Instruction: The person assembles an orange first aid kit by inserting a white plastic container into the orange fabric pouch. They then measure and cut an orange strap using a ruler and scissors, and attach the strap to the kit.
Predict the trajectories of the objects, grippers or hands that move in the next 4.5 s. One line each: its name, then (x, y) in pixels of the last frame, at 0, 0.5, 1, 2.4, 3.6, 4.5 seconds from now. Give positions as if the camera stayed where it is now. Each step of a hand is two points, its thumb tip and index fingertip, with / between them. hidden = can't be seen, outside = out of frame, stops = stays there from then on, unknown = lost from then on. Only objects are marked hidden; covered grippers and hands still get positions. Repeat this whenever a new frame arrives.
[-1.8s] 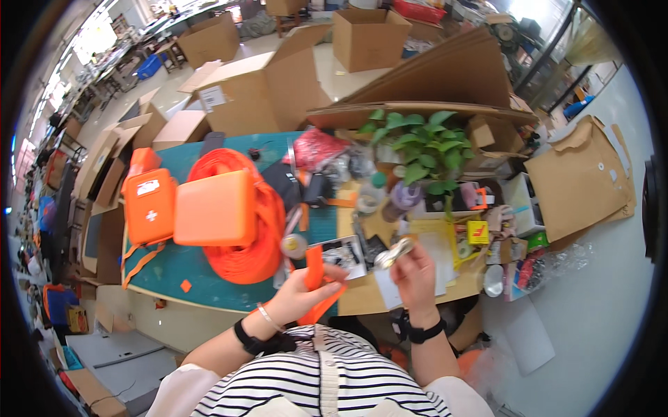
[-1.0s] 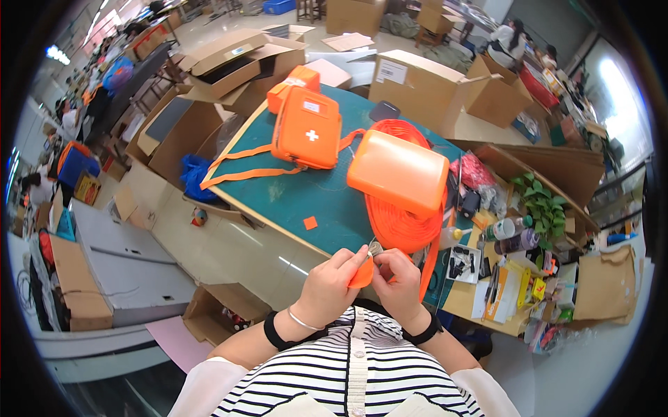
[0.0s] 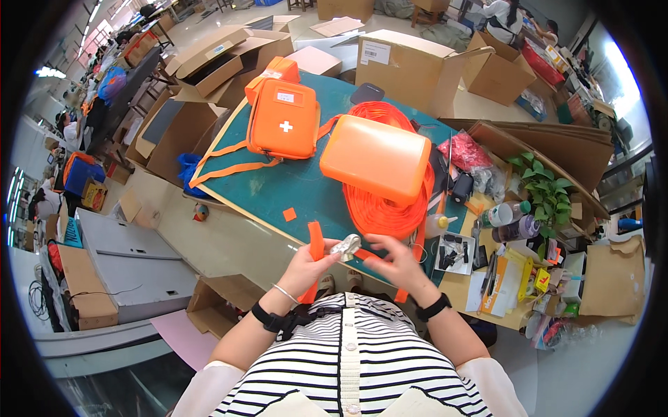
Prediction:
cut orange strap: (314, 255) (295, 283) (174, 288) (152, 161) (156, 159) (286, 229)
white measuring tape: (347, 247) (272, 257) (241, 247) (149, 147) (152, 147) hidden
left hand: (338, 253)/(341, 244) (225, 262)/(222, 262) (94, 270)/(102, 264) (141, 148)/(156, 138) (116, 97)/(125, 88) (233, 176)/(239, 172)
right hand: (371, 260)/(374, 238) (340, 265)/(336, 271) (264, 203)/(268, 210) (149, 148)/(151, 151) (194, 218)/(204, 210) (366, 255)/(373, 261)

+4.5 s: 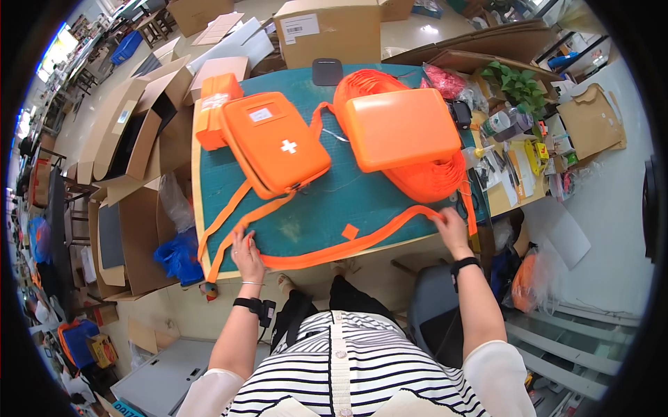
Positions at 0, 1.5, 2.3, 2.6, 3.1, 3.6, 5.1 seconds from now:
cut orange strap: (350, 248) (330, 235) (327, 235) (338, 229) (337, 230) (333, 233) (333, 233)
left hand: (250, 239)/(249, 230) (216, 253)/(218, 248) (238, 270)/(234, 252) (237, 270)/(235, 247) (234, 267)/(231, 248) (237, 267)/(234, 261) (228, 267)/(227, 259)
right hand: (435, 218)/(442, 219) (437, 212)/(447, 209) (392, 227)/(398, 205) (401, 229)/(413, 208) (411, 224)/(426, 206) (400, 225)/(415, 205) (246, 257)/(243, 251)

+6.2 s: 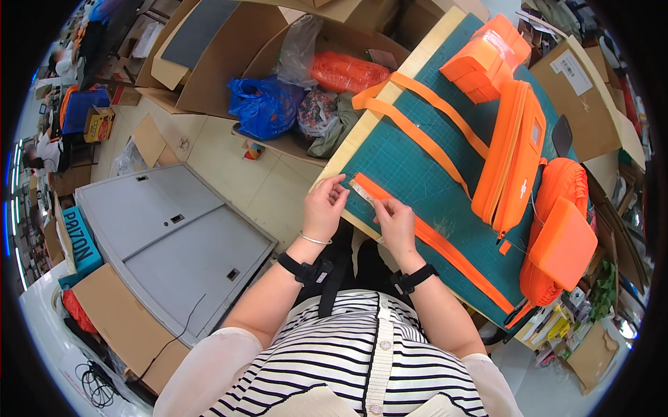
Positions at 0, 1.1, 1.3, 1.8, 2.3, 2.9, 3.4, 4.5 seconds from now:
white measuring tape: (365, 195) (365, 195) (366, 195) (378, 212) (426, 259) (453, 268) (447, 257) (452, 265)
left hand: (346, 192)/(345, 182) (349, 208)/(357, 190) (349, 208)/(358, 188) (348, 209)/(360, 187) (346, 202)/(353, 181) (364, 198)/(348, 176) (370, 199)/(345, 181) (352, 187)/(328, 166)
right hand: (376, 201)/(375, 208) (375, 200)/(375, 209) (376, 200)/(375, 208) (393, 232)/(393, 235) (457, 299)/(456, 294) (499, 314)/(498, 314) (494, 297)/(495, 301) (497, 307)/(499, 310)

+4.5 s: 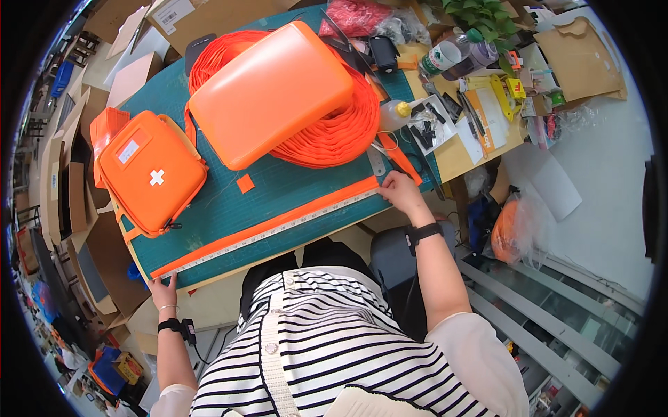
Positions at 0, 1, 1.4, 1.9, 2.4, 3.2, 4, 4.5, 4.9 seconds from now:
right hand: (379, 190)/(387, 188) (383, 186)/(391, 184) (383, 185)/(391, 183) (385, 185)/(393, 183) (387, 188)/(393, 182) (383, 185)/(394, 184) (393, 177)/(404, 177) (395, 171)/(407, 173) (390, 179)/(401, 179)

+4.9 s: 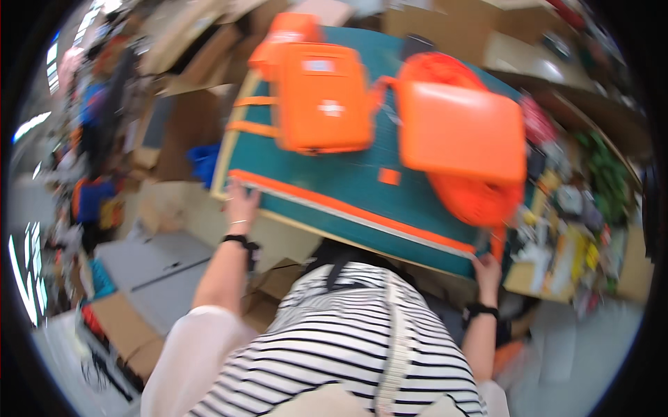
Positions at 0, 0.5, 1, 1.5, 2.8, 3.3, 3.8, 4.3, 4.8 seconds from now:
left hand: (257, 191)/(235, 178) (248, 188)/(231, 176) (246, 187)/(230, 175) (252, 190)/(233, 179) (266, 193)/(242, 182) (268, 195)/(243, 183) (269, 197)/(245, 185) (267, 198)/(242, 184) (262, 194)/(241, 182)
right hand: (473, 258)/(480, 264) (467, 257)/(475, 265) (467, 258)/(475, 265) (470, 258)/(478, 263) (494, 257)/(499, 260) (502, 280)/(501, 269) (498, 266)/(503, 269) (500, 266)/(505, 271) (497, 261)/(503, 267)

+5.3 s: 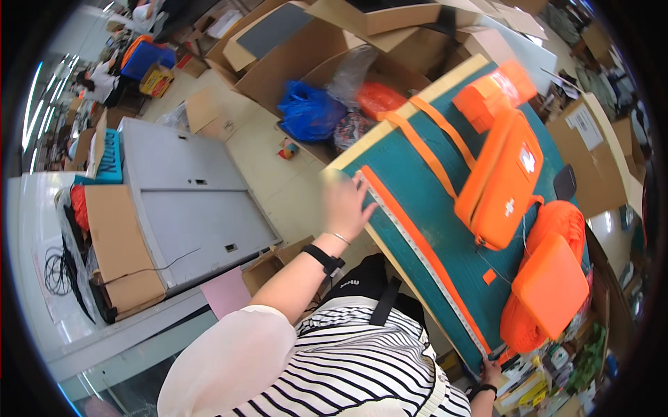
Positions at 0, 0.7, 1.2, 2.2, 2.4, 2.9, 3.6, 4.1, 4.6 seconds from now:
white measuring tape: (427, 265) (429, 276) (430, 279) (430, 276) (431, 280) (425, 280) (425, 272) (426, 271) (424, 277)
left hand: (373, 204)/(365, 181) (355, 174)/(350, 172) (343, 166)/(344, 161) (336, 164)/(337, 161) (335, 167)/(338, 163) (332, 168)/(331, 162) (345, 170)/(344, 167) (347, 169)/(345, 169) (335, 161)/(331, 157)

